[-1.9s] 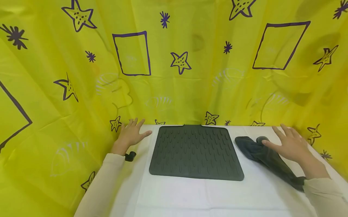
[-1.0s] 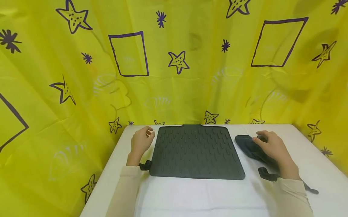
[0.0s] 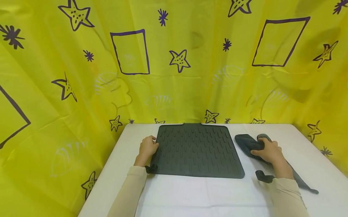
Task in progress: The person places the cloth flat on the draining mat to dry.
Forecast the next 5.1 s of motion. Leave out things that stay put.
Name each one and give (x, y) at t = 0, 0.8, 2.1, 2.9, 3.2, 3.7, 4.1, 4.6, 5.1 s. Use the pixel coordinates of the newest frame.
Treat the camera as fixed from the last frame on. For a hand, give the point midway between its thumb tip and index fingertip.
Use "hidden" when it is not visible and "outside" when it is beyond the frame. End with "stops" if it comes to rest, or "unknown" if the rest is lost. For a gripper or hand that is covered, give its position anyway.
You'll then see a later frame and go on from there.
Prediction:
dark gray cloth: (263, 154) (262, 153) (251, 138) (240, 135) (230, 135) (221, 138) (211, 141) (202, 146) (193, 150)
right hand: (260, 146) (266, 146) (260, 126) (248, 123) (241, 124) (231, 126) (220, 128) (211, 134) (203, 142)

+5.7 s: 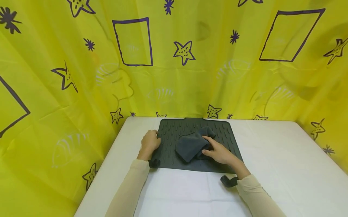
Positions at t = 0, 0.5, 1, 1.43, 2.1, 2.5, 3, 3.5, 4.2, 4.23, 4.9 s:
left hand: (160, 135) (177, 140) (180, 144) (180, 146) (179, 146) (175, 138) (172, 134) (172, 139) (172, 138) (172, 137) (174, 130)
right hand: (205, 144) (209, 140) (218, 145) (218, 151) (220, 154) (223, 152) (231, 153) (226, 146) (214, 141) (214, 141) (218, 140)

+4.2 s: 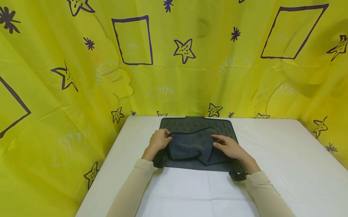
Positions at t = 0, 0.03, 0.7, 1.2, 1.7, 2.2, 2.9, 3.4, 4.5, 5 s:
dark gray cloth: (197, 146) (197, 146) (197, 146) (198, 147) (197, 147) (197, 146) (197, 140) stops
left hand: (173, 137) (173, 136) (174, 130) (171, 137) (170, 132) (171, 129) (169, 125) (173, 123) (175, 125) (173, 127)
right hand: (215, 140) (215, 140) (219, 139) (223, 139) (225, 135) (219, 139) (228, 124) (228, 123) (224, 124) (225, 127)

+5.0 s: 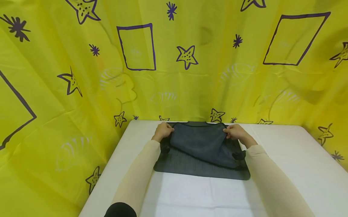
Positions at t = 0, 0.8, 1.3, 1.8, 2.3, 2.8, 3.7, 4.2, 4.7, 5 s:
left hand: (175, 132) (174, 132) (173, 130) (175, 130) (174, 142) (175, 143) (177, 135) (176, 133) (180, 145) (177, 147)
right hand: (227, 133) (226, 136) (228, 132) (231, 137) (240, 152) (239, 163) (239, 150) (241, 146) (238, 154) (240, 158)

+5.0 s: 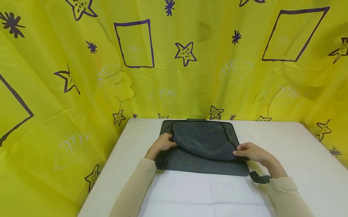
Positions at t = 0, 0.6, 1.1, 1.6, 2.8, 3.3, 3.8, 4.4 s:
left hand: (177, 145) (176, 136) (175, 136) (174, 145) (174, 145) (174, 150) (171, 158) (172, 153)
right hand: (239, 155) (242, 156) (243, 158) (242, 162) (236, 156) (235, 159) (238, 161) (238, 162)

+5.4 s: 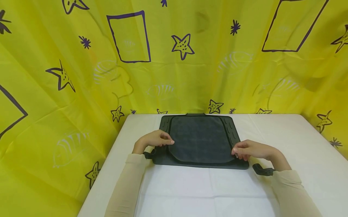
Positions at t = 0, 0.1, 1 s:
right hand: (237, 154) (236, 152) (230, 153)

